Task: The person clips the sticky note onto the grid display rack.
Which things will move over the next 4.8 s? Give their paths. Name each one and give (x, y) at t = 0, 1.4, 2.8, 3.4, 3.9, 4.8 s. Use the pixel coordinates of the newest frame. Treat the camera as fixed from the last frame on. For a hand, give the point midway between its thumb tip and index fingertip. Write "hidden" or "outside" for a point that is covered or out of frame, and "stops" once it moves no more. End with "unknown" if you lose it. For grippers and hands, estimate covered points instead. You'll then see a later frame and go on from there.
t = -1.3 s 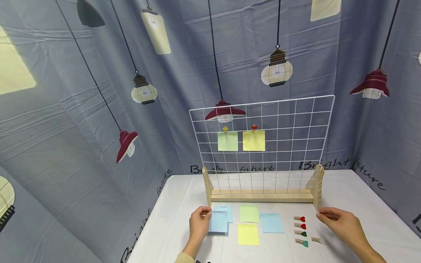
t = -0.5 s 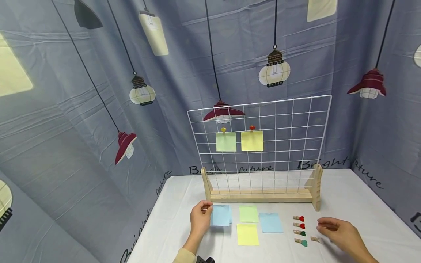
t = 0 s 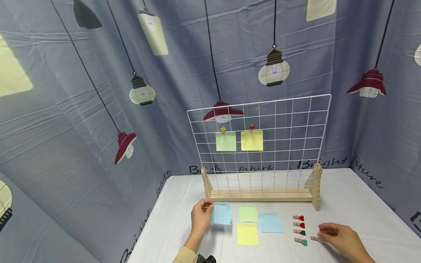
blue sticky note: (222, 214) (223, 216) (230, 214) (232, 213) (237, 211) (245, 209)
wooden clip with pale pink heart: (316, 239) (317, 239) (318, 236) (320, 231) (318, 222) (314, 209)
left hand: (218, 205) (220, 206) (228, 204) (230, 202) (236, 199) (244, 197)
right hand: (323, 233) (326, 242) (323, 234) (325, 229) (322, 218) (318, 206)

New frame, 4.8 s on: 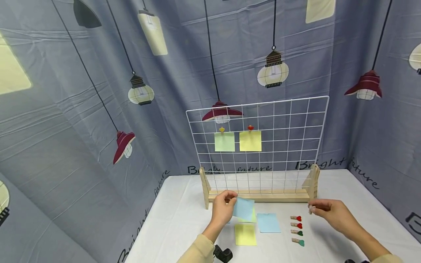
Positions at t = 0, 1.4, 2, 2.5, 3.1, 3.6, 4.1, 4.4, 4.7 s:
blue sticky note: (243, 209) (253, 202) (262, 195) (268, 187) (272, 179) (276, 171) (279, 163) (280, 161) (280, 158)
wooden clip with pale pink heart: (311, 209) (306, 194) (302, 185) (300, 177) (298, 165) (297, 156) (295, 148) (295, 145) (293, 141)
left hand: (242, 197) (253, 190) (260, 182) (265, 176) (270, 168) (273, 160) (275, 153) (277, 151) (278, 148)
right hand: (315, 206) (312, 191) (308, 184) (306, 175) (304, 163) (303, 154) (301, 146) (300, 144) (299, 140)

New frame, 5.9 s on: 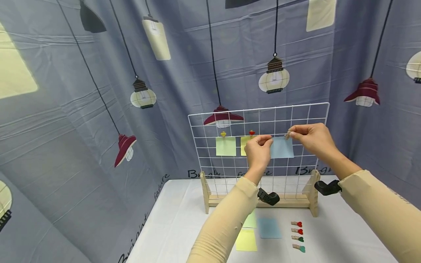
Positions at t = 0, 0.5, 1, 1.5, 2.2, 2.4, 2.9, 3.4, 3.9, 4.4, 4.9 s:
left hand: (278, 138) (279, 137) (279, 137) (279, 136) (279, 137) (278, 137) (275, 140) (277, 144) (280, 145) (280, 149) (277, 157)
right hand: (294, 133) (293, 130) (291, 131) (287, 132) (287, 131) (286, 130) (288, 127) (288, 127) (287, 136) (283, 145) (280, 154)

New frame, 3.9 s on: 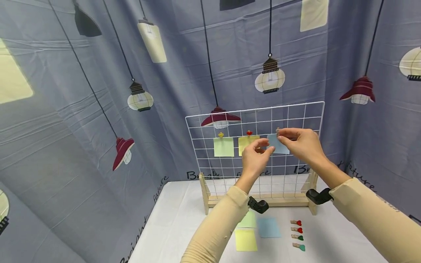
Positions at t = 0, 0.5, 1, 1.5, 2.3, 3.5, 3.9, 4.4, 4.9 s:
left hand: (277, 144) (277, 149) (274, 156) (269, 161) (258, 170) (242, 184) (233, 191) (225, 195) (222, 198)
right hand: (283, 135) (280, 144) (277, 153) (276, 159) (279, 170) (286, 188) (287, 191) (291, 195) (294, 198)

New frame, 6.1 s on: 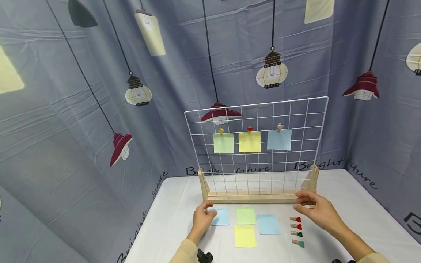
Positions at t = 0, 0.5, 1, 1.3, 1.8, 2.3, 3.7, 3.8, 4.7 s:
blue sticky note: (220, 216) (220, 216) (220, 216) (220, 216) (221, 215) (220, 215) (226, 213) stops
right hand: (299, 201) (301, 202) (303, 203) (303, 205) (304, 206) (302, 206) (302, 211) (302, 212) (303, 216)

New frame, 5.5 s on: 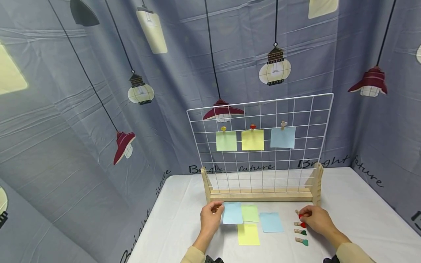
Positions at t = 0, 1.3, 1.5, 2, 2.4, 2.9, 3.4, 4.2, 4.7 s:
blue sticky note: (232, 213) (234, 214) (234, 213) (232, 210) (230, 209) (227, 203) (227, 202) (225, 193) (223, 188)
wooden clip with red heart: (299, 214) (298, 211) (297, 209) (295, 204) (290, 199) (276, 193) (264, 189) (239, 180) (235, 175)
left hand: (229, 205) (231, 205) (230, 205) (228, 201) (227, 199) (224, 194) (225, 193) (223, 185) (221, 180)
right hand: (306, 217) (306, 213) (305, 211) (301, 205) (295, 198) (281, 193) (269, 188) (246, 178) (241, 175)

